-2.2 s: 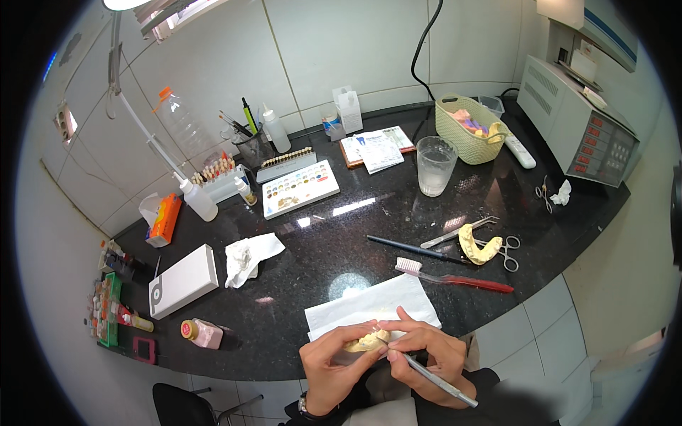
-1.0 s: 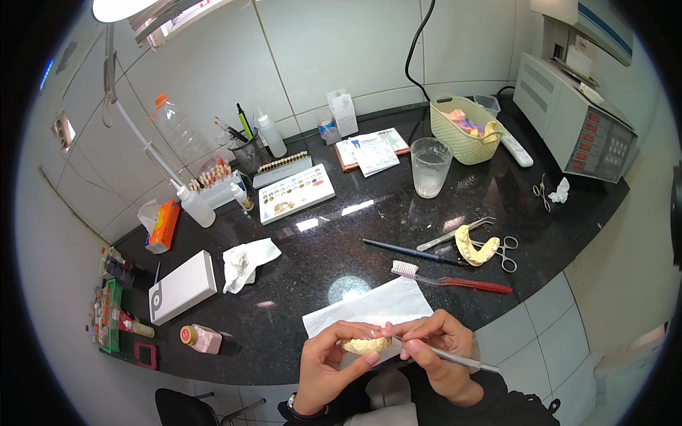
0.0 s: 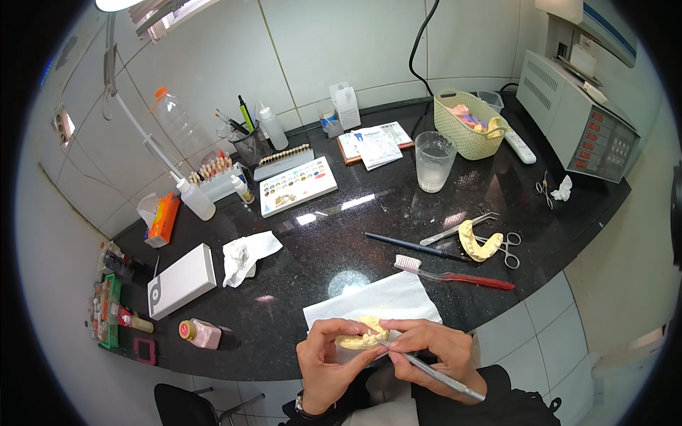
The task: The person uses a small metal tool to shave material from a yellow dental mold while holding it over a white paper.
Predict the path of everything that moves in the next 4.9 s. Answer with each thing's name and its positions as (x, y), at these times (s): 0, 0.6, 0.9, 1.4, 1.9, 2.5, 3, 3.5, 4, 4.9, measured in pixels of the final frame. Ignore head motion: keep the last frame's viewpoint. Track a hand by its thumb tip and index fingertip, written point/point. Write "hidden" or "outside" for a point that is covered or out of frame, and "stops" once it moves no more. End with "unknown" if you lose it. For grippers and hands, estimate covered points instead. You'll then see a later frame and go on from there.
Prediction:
metal carving knife: (433, 372) (418, 384) (413, 384) (422, 382) (424, 377) (419, 375) stops
left hand: (383, 350)/(353, 328) (379, 350)/(348, 335) (376, 346)/(349, 333) (376, 345)/(348, 332) (374, 343)/(344, 332) (370, 342)/(339, 338) (371, 342)/(339, 337) (371, 342)/(343, 337) (370, 341)/(341, 335) (370, 339)/(337, 331)
right hand: (392, 357)/(397, 348) (384, 357)/(389, 348) (379, 355)/(387, 346) (384, 355)/(392, 347) (382, 354)/(390, 345) (379, 352)/(384, 342) stops

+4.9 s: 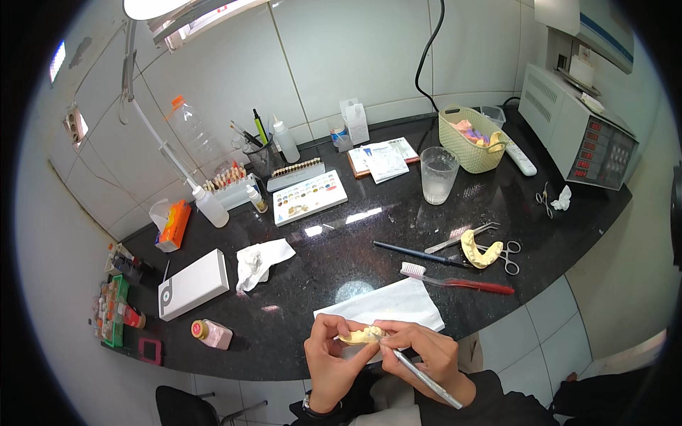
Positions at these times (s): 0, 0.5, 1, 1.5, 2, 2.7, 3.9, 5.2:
metal carving knife: (420, 374) (408, 380) (413, 374) (419, 372) (420, 371) (429, 359) stops

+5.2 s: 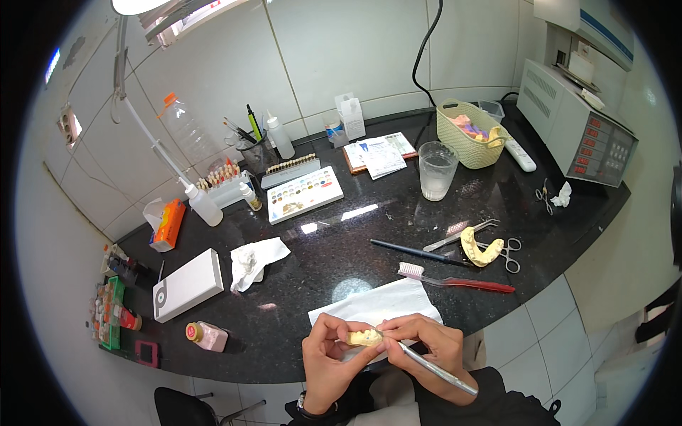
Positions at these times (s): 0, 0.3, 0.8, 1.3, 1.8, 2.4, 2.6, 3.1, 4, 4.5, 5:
metal carving knife: (425, 363) (430, 366) (427, 367) (422, 367) (423, 368) (425, 367) (426, 365) (432, 368) (427, 368) (435, 347) (437, 346)
right hand: (384, 347)/(389, 335) (389, 352)/(394, 340) (386, 350)/(390, 339) (382, 350)/(389, 338) (381, 351)/(388, 338) (383, 350)/(388, 339) (384, 347)/(390, 337) (390, 355)/(396, 343) (385, 348)/(390, 338) (391, 339)/(390, 326) (395, 334)/(396, 323)

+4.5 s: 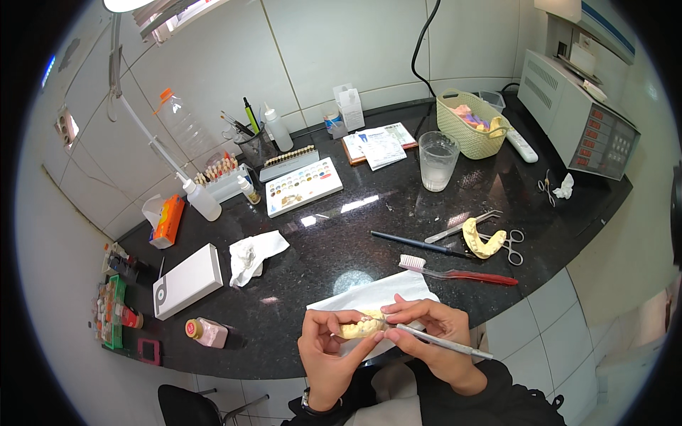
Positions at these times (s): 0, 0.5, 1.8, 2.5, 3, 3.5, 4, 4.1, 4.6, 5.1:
right hand: (393, 333)/(392, 320) (397, 328)/(397, 316) (397, 337)/(394, 336) (390, 338)/(388, 341) (394, 336)/(395, 342) (394, 339)/(391, 343) (394, 340)/(391, 338) stops

